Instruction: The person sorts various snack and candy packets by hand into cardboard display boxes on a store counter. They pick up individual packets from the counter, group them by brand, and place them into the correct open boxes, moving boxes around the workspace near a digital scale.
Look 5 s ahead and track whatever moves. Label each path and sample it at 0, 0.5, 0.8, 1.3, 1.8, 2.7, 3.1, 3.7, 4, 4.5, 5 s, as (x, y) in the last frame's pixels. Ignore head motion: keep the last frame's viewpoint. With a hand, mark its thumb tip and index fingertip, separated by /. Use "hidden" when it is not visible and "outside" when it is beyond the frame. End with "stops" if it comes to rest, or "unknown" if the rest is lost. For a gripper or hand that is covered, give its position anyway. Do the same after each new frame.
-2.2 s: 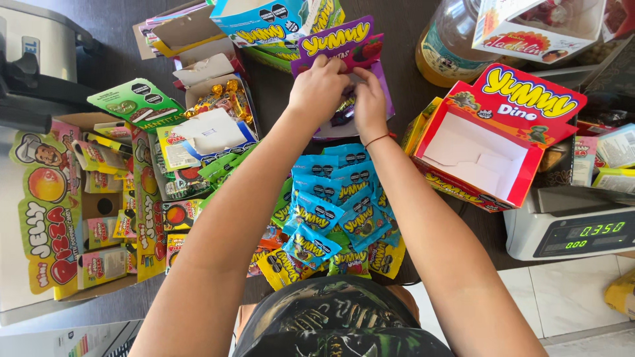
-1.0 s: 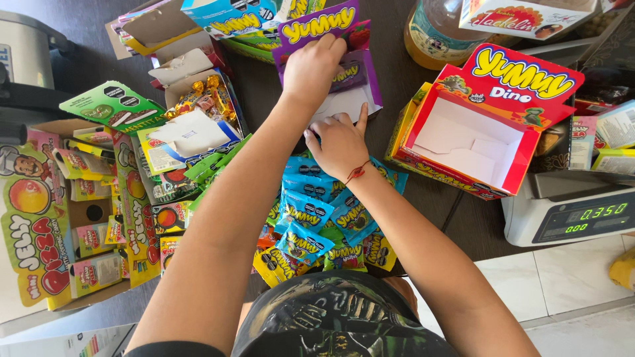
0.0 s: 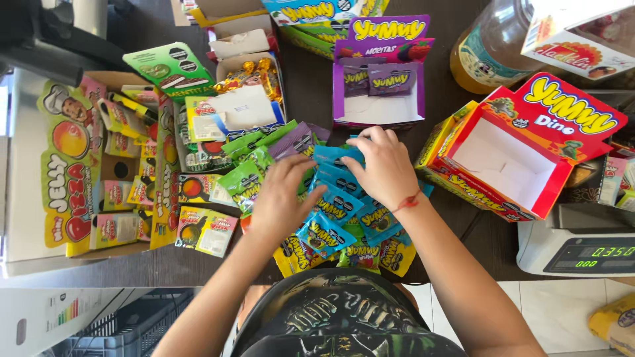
purple Yummy Moritas display box: (379, 77) (379, 77) (379, 77) (379, 77) (379, 77) (386, 92) (386, 94) stops
purple Yummy candy packet: (295, 144) (295, 144) (295, 144) (307, 145) (370, 87) (365, 100) (368, 99) (360, 103) stops
purple Yummy candy packet: hidden hidden hidden hidden hidden hidden hidden (314, 134) (314, 134) (310, 130) (387, 104)
bunch of blue Yummy packets: (337, 162) (329, 170) (353, 174) (381, 197) (386, 191) (392, 218) stops
left hand: (324, 186)/(317, 166) (332, 192)/(319, 169) (302, 175)/(301, 161) (294, 148)/(291, 139) (356, 78)/(363, 76) (351, 98)/(343, 91) (351, 113)/(345, 99) (267, 202)/(271, 190) (297, 213)/(290, 191) (324, 231)/(306, 199) (310, 250)/(299, 217)
right hand: (347, 160)/(350, 144) (347, 150)/(345, 147) (370, 158)/(364, 153) (391, 190)/(391, 171) (378, 186)/(384, 164) (369, 144)/(361, 141) (359, 145)/(362, 138) (356, 195)/(353, 179) (333, 144)/(320, 127) (317, 127)/(315, 123) (398, 97)/(395, 92)

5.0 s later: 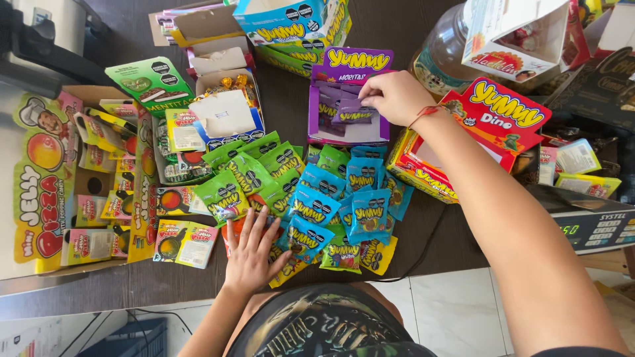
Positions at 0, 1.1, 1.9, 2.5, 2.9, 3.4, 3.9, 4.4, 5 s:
purple Yummy Moritas display box: (349, 99) (353, 87) (344, 94) stops
bunch of blue Yummy packets: (369, 214) (369, 214) (369, 214) (369, 214) (369, 214) (369, 214) (367, 210) (372, 211) (404, 208)
left hand: (292, 251)/(279, 219) (356, 143)/(362, 131) (329, 139)/(335, 136) (218, 203)/(222, 187) (238, 235)/(227, 211) (222, 219)/(208, 199) (322, 263)/(330, 230) (313, 205)/(310, 184) (334, 203)/(335, 176)
right hand: (364, 103)/(361, 99) (372, 95)/(368, 94) (360, 97)/(367, 89) (278, 180)/(273, 173) (257, 231)/(240, 204) (273, 205)/(275, 181) (356, 183)/(349, 168) (342, 229)/(380, 191) (414, 214)/(423, 192)

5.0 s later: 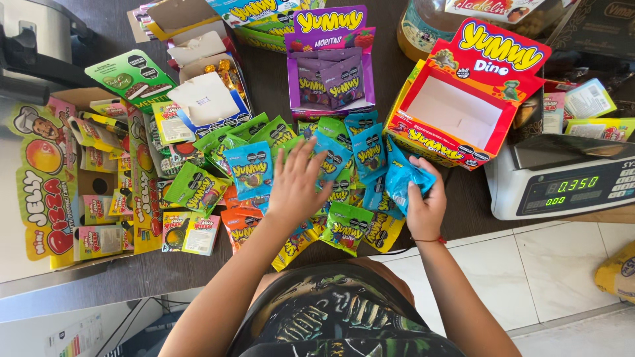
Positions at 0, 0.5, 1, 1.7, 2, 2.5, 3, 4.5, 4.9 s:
purple Yummy Moritas display box: (330, 65) (330, 65) (330, 65) (330, 65) (330, 65) (330, 65) (330, 65) (323, 67) (303, 65)
purple Yummy candy packet: hidden hidden hidden hidden hidden (260, 150) hidden (307, 89) (292, 88)
bunch of blue Yummy packets: (407, 180) (367, 184) hidden hidden hidden hidden hidden hidden hidden
bunch of green and blue Yummy packets: hidden (237, 164) (209, 181) (236, 179) (236, 177) (238, 178) hidden hidden hidden
bunch of green Yummy packets: hidden hidden (240, 138) (224, 143) (231, 156) (370, 103) (304, 164) (310, 155) (310, 155)
left hand: (328, 182)/(326, 154) (319, 177)/(331, 146) (199, 201)/(170, 158) (270, 222)/(264, 199) (262, 216)/(259, 199) (261, 216)/(257, 201) (267, 142)/(271, 131) (284, 100)/(286, 72) (274, 103)/(279, 66)
right hand: (413, 185)/(420, 161) (357, 199)/(360, 165) (328, 187)/(329, 156) (237, 160)/(256, 111) (244, 160)/(251, 155) (398, 109)/(402, 88) (319, 163)/(324, 159) (337, 147)/(347, 118) (367, 169)/(372, 143)

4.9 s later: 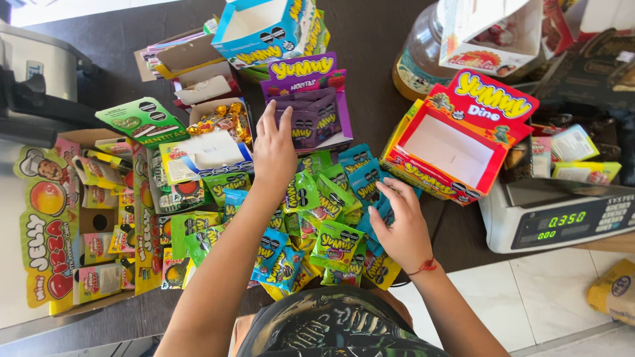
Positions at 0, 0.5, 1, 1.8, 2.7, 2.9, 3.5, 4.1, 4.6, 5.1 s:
green Yummy candy packet: (336, 245) (336, 245) (337, 238) (354, 185) (357, 194) (358, 196) (370, 184) (384, 181) stops
left hand: (281, 143)/(287, 109) (323, 258)/(323, 231) (272, 245)/(248, 224) (239, 242)/(236, 225) (300, 243)/(308, 231) (305, 241)/(314, 228) (298, 250)/(296, 239) (276, 241)/(259, 221) (242, 232)/(246, 222) (272, 251)/(242, 236)
right hand: (373, 208)/(377, 183) (349, 234)/(358, 208) (339, 221)/(346, 221) (372, 179)/(373, 166) (379, 196)/(378, 175) (381, 200)/(380, 180) (381, 198)/(391, 181) (301, 243)/(285, 232) (324, 225)/(316, 218) (273, 235)/(279, 240)

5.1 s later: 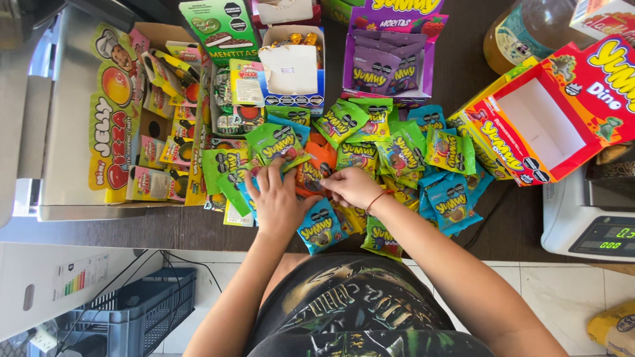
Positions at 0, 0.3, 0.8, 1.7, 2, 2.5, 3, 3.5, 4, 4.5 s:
red Yummy Dino display box: (552, 114) (552, 114) (552, 114) (524, 119) (524, 120) (524, 121) (553, 113) (549, 108) stops
orange Yummy Dino packet: (315, 169) (315, 161) (441, 139) (557, 117) (546, 109) (536, 92) stops
orange Yummy Dino packet: hidden hidden hidden hidden hidden hidden (336, 167) (320, 165) (340, 163) (505, 135)
left hand: (319, 197)/(294, 174) (321, 183)/(298, 170) (402, 166)/(389, 133) (524, 110)/(548, 85) (529, 92)/(530, 94) (517, 92)/(507, 68) (319, 174)/(317, 168) (311, 191)/(309, 186) (326, 172)/(315, 151) (466, 162)/(473, 127)
right hand: (323, 181)/(326, 188) (335, 171)/(333, 168) (436, 141)/(470, 109) (539, 180)/(534, 173) (537, 182)/(531, 173) (536, 178)/(533, 165) (531, 173)/(551, 155) (328, 198)/(330, 172) (340, 191)/(340, 186) (528, 127)/(536, 116)

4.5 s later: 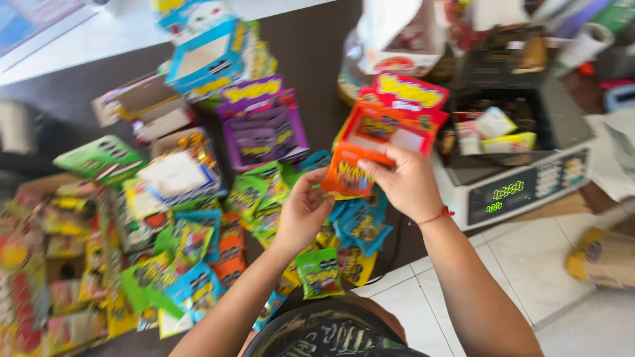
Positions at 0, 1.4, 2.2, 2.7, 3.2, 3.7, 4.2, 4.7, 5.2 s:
orange Yummy Dino packet: (353, 171) (403, 139) (403, 139) (403, 139) (403, 139) (403, 139) (403, 139) (403, 139) hidden
orange Yummy Dino packet: (231, 241) hidden (231, 244) (369, 135) (366, 138) (367, 132) (372, 135) stops
orange Yummy Dino packet: (229, 270) (229, 270) (229, 270) (229, 270) (229, 270) (229, 270) (229, 270) (227, 275) (328, 160)
left hand: (335, 201)/(329, 173) (255, 241)/(258, 225) (233, 307)/(217, 291) (319, 220)/(322, 196) (359, 168)/(357, 156) (343, 177)/(351, 149) (231, 301)/(223, 292) (232, 306)/(202, 291) (295, 250)/(285, 229)
right hand: (357, 163)/(361, 153) (298, 183)/(293, 178) (233, 241)/(238, 238) (380, 132)/(375, 119) (376, 132)/(374, 124) (376, 124)/(375, 112) (237, 265)/(231, 254) (224, 273)/(231, 267) (339, 159)/(331, 144)

